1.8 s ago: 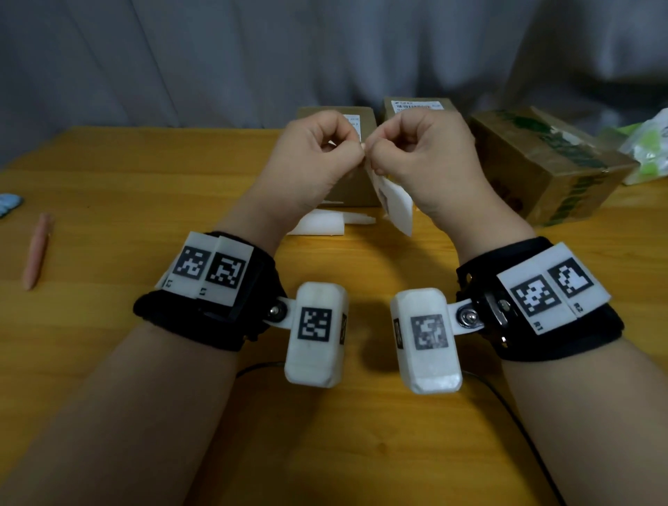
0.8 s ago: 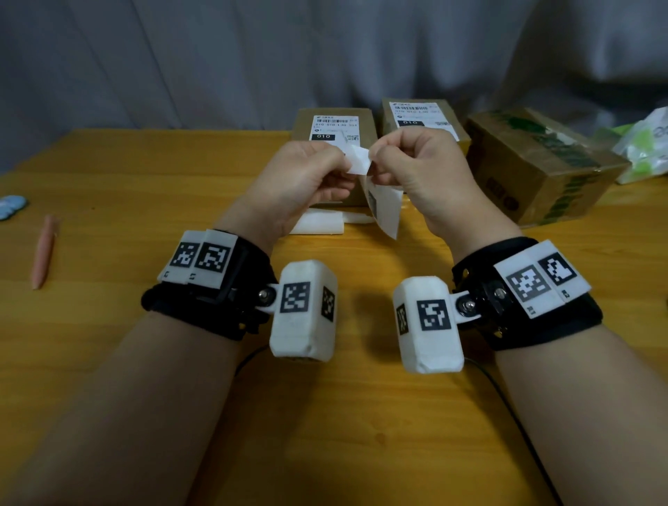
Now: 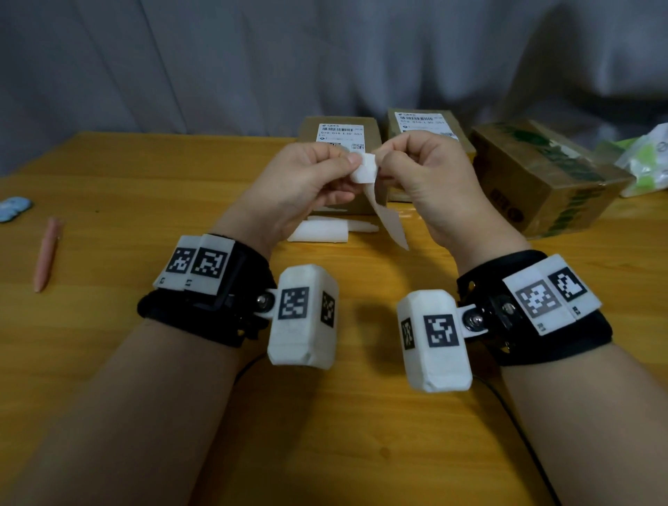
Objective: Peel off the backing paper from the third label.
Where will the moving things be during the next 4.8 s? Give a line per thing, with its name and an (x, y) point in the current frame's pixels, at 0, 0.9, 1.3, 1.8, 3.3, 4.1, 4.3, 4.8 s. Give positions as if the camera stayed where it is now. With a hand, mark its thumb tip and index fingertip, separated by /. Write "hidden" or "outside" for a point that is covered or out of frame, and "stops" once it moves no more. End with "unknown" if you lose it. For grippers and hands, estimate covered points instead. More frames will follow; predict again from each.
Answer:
white printed shipping label: (384, 203) (374, 177) (377, 187) (374, 199) (394, 153) (372, 133) (379, 143) (387, 153)
white label backing paper: (376, 190) (369, 177) (370, 185) (361, 204) (357, 158) (320, 133) (326, 142) (326, 159)
left hand: (358, 158)/(365, 171) (365, 161)/(360, 166) (361, 158)/(361, 167) (365, 152)/(362, 162) (336, 147)/(340, 162) (291, 112)/(297, 123) (295, 117)/(299, 131) (295, 129)/(294, 140)
right hand: (375, 158)/(369, 162) (375, 145)/(371, 160) (372, 157)/(364, 156) (365, 139)/(358, 162) (406, 136)/(401, 143) (397, 118)/(378, 129) (404, 123)/(387, 138) (418, 123)/(410, 129)

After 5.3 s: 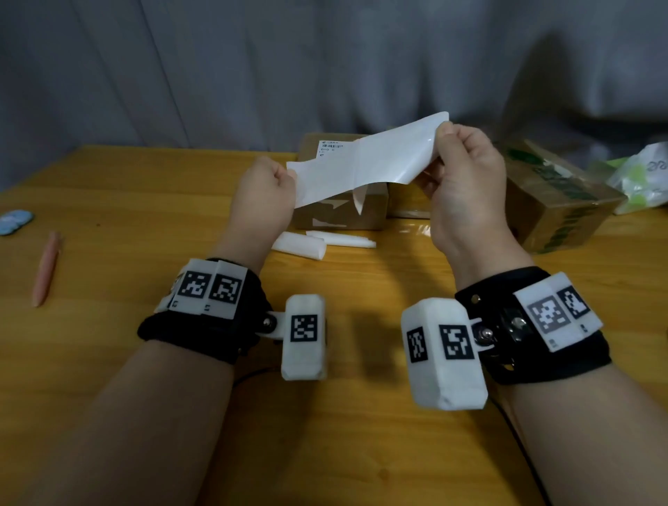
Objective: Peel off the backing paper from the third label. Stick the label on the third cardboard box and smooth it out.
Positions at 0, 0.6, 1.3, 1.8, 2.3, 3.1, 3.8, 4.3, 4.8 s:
white printed shipping label: (397, 153) (385, 175) (395, 154) (395, 154) (469, 158) (423, 192) (473, 157) (467, 114) (525, 137)
white label backing paper: (324, 177) (332, 193) (321, 185) (307, 187) (231, 186) (297, 281) hidden hidden hidden
left hand: (290, 161)/(289, 174) (341, 169)/(329, 159) (315, 124)/(324, 155) (284, 131)/(295, 165) (181, 150)/(205, 171) (331, 206)/(307, 205) (473, 194)/(455, 164) (440, 123)/(440, 124) (500, 127)/(502, 128)
right hand: (442, 125)/(432, 127) (417, 135)/(406, 135) (438, 149)/(437, 146) (463, 138)/(441, 146) (526, 167)/(514, 170) (496, 176)/(474, 174) (518, 127)/(489, 139) (516, 70)/(474, 99) (538, 119)/(535, 134)

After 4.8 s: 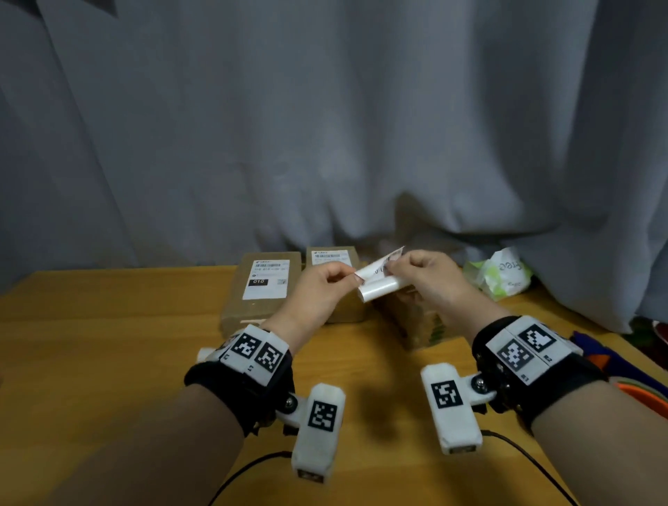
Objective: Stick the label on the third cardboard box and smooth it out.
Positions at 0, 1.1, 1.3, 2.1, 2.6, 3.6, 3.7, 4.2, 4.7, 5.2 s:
white printed shipping label: (380, 276) (438, 320) (407, 322) (380, 313) (375, 317) (366, 311) (365, 310) (363, 344) (372, 338) (373, 342)
cardboard box with green printed tape: (417, 313) (423, 384) (392, 387) (373, 393) stops
left hand: (361, 272)/(365, 270) (416, 365)/(397, 326) (367, 379)/(354, 332) (336, 317)/(338, 305) (362, 325)/(359, 315) (343, 297)/(341, 305) (345, 295)/(343, 305) (358, 320)/(352, 325) (349, 327)/(347, 320) (344, 335)/(346, 327)
right hand: (387, 264)/(385, 275) (448, 315)/(447, 315) (418, 320)/(411, 318) (390, 303)/(385, 302) (385, 308)/(381, 302) (372, 332)/(370, 317) (372, 326)/(369, 314) (363, 372)/(368, 345) (384, 343)/(380, 339) (384, 342)/(380, 345)

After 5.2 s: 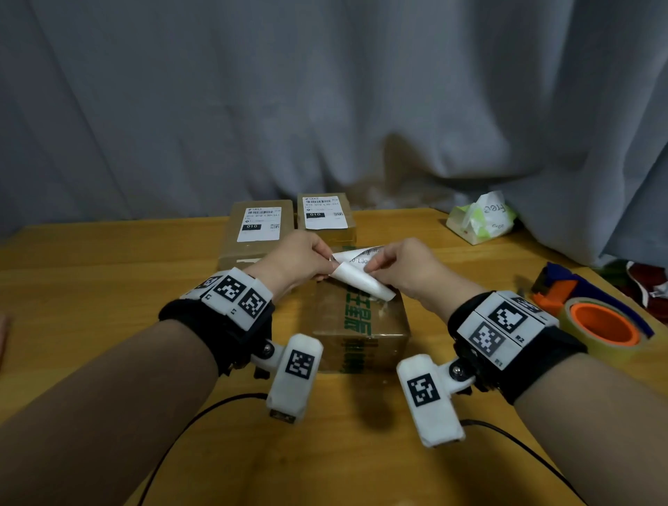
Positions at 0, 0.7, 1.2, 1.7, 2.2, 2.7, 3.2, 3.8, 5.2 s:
white printed shipping label: (360, 271) (358, 275) (360, 276) (354, 280) (356, 279) (358, 279) (357, 286) stops
left hand: (334, 266)/(335, 259) (332, 247)/(329, 240) (332, 248)/(341, 264) (347, 262)/(348, 279) (337, 263)/(340, 276) (355, 297)/(356, 286) (341, 299)/(345, 281) (329, 305)/(325, 268) (342, 261)/(349, 243)
right hand: (371, 272)/(366, 273) (371, 274)/(365, 275) (368, 276)/(362, 277) (382, 272)/(365, 284) (381, 274)/(375, 281) (363, 297)/(366, 281) (370, 312)/(366, 285) (362, 302)/(349, 282) (350, 268)/(353, 245)

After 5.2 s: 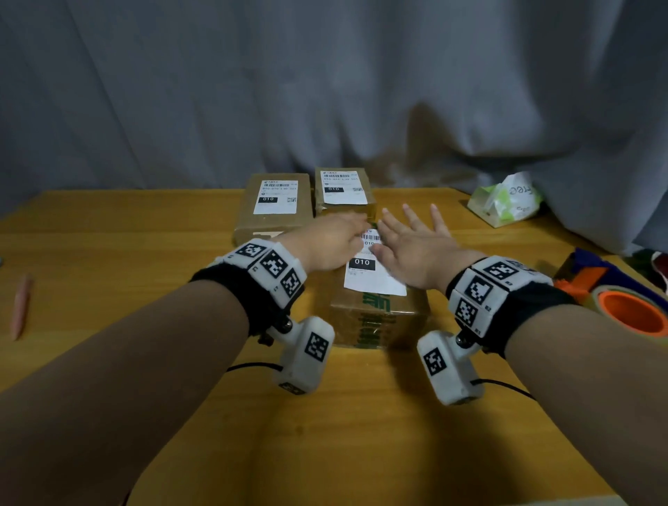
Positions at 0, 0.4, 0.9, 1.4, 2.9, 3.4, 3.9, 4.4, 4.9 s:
white printed shipping label: (373, 263) (376, 260) (374, 261) (356, 260) (372, 262) (369, 262) (381, 258) (429, 230) (411, 186)
cardboard box with green printed tape: (377, 294) (377, 294) (377, 294) (377, 294) (377, 294) (377, 294) (382, 301) (429, 259) (412, 208)
left hand: (364, 237)/(370, 218) (371, 253)/(360, 223) (358, 282)/(357, 237) (351, 277)/(349, 239) (367, 234)/(352, 233) (374, 293)/(356, 230) (366, 235)/(345, 247) (338, 233)/(327, 244) (349, 204)/(347, 184)
right hand: (371, 244)/(374, 221) (387, 240)/(393, 218) (377, 262)/(383, 229) (348, 255)/(358, 229) (372, 238)/(383, 224) (360, 266)/(376, 229) (338, 305)/(345, 247) (408, 284)/(406, 228) (398, 230)/(389, 192)

